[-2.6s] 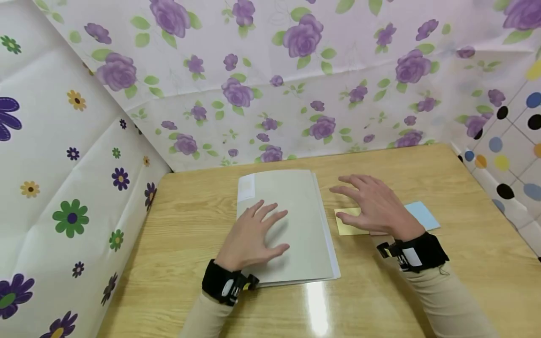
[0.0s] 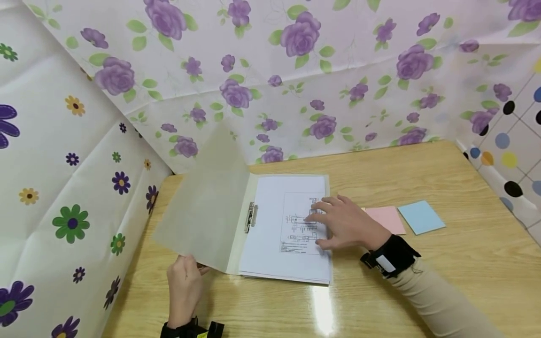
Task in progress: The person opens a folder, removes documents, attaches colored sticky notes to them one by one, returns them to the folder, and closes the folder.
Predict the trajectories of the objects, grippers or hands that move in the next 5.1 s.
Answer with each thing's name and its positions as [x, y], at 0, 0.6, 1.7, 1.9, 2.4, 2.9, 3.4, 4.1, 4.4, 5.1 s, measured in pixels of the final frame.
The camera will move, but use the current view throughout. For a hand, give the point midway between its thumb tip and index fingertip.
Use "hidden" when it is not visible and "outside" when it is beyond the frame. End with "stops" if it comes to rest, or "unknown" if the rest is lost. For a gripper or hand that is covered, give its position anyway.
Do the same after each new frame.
pale cream folder with metal clip: [232, 218] [235, 223] [238, 226] [242, 225] [251, 220] [253, 219] [248, 219] stops
stack of white printed documents: [287, 227] [287, 227] [287, 227] [294, 226] [305, 221] stops
left hand: [195, 251] [183, 277] [219, 264] [236, 264] [269, 263] stops
right hand: [308, 230] [308, 239] [308, 240] [311, 237] [322, 230] [323, 226] [276, 213] [262, 224] stops

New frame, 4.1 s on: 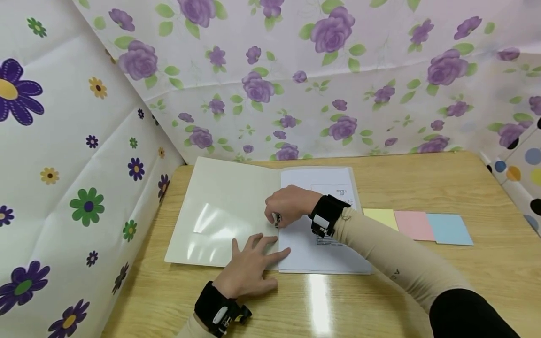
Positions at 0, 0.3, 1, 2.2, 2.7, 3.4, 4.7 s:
right hand: [275, 223] [275, 224] [278, 223] [278, 223] [273, 207] [282, 193] [357, 181]

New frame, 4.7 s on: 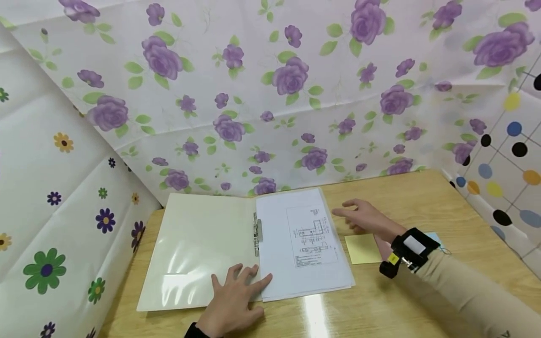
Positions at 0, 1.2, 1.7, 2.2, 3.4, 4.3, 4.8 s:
pale cream folder with metal clip: [246, 248] [246, 248] [246, 248] [246, 248] [215, 249] [202, 247] [202, 247]
stack of white printed documents: [302, 242] [306, 241] [305, 241] [302, 239] [335, 218] [332, 262] [330, 280]
left hand: [264, 288] [265, 289] [266, 290] [266, 289] [240, 283] [230, 284] [230, 285]
right hand: [333, 205] [308, 216] [307, 218] [305, 222] [343, 203] [337, 240] [333, 258]

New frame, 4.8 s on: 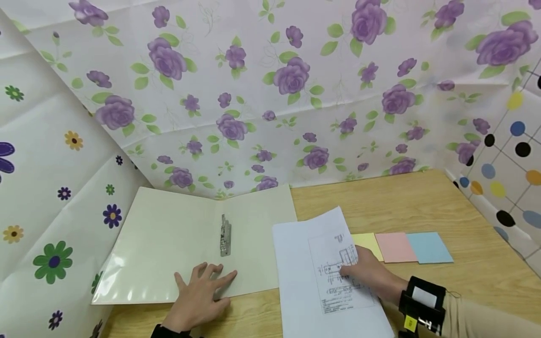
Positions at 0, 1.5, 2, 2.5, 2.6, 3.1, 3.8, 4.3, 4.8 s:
yellow sticky note pad: [367, 245] [367, 245] [371, 251] [371, 252] [371, 252] [373, 252] [378, 249] [376, 247] [365, 215]
left hand: [231, 281] [230, 277] [233, 278] [234, 274] [235, 272] [237, 269] [242, 263] [238, 260] [239, 238]
right hand: [334, 256] [352, 243] [363, 248] [365, 252] [365, 252] [368, 256] [368, 247] [375, 239] [371, 218]

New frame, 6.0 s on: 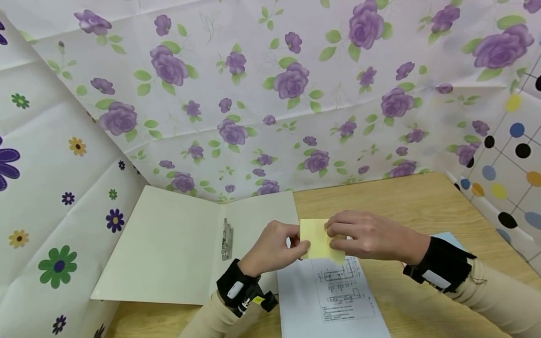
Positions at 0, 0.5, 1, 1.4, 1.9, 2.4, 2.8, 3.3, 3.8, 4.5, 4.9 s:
yellow sticky note pad: [317, 238] [310, 237] [302, 236] [297, 237] [266, 234] [249, 281] [247, 311] [247, 317] stops
single yellow sticky note: [335, 242] [333, 242] [333, 241] [334, 239] [347, 230] [347, 233] [348, 233] [349, 235] [348, 234] [340, 198] [332, 200]
left hand: [300, 245] [289, 243] [280, 244] [275, 244] [254, 236] [241, 276] [233, 304] [229, 312] [231, 311] [265, 229] [291, 215]
right hand: [331, 242] [333, 243] [331, 242] [331, 241] [348, 229] [347, 232] [348, 233] [351, 233] [349, 232] [336, 206] [325, 195]

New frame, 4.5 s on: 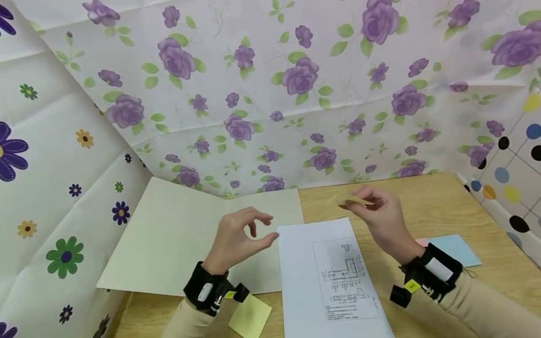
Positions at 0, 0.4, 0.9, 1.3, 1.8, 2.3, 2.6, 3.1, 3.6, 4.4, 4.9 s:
single yellow sticky note: [348, 197] [339, 199] [332, 210] [325, 228] [323, 251] [312, 248] [303, 242] [301, 250] [299, 256] [301, 260] [295, 261]
left hand: [271, 226] [297, 213] [301, 213] [295, 224] [295, 237] [288, 232] [282, 231] [284, 242] [282, 247] stops
right hand: [343, 205] [332, 194] [324, 202] [332, 198] [327, 230] [320, 229] [311, 229] [309, 241] [307, 247] [307, 247] [293, 257]

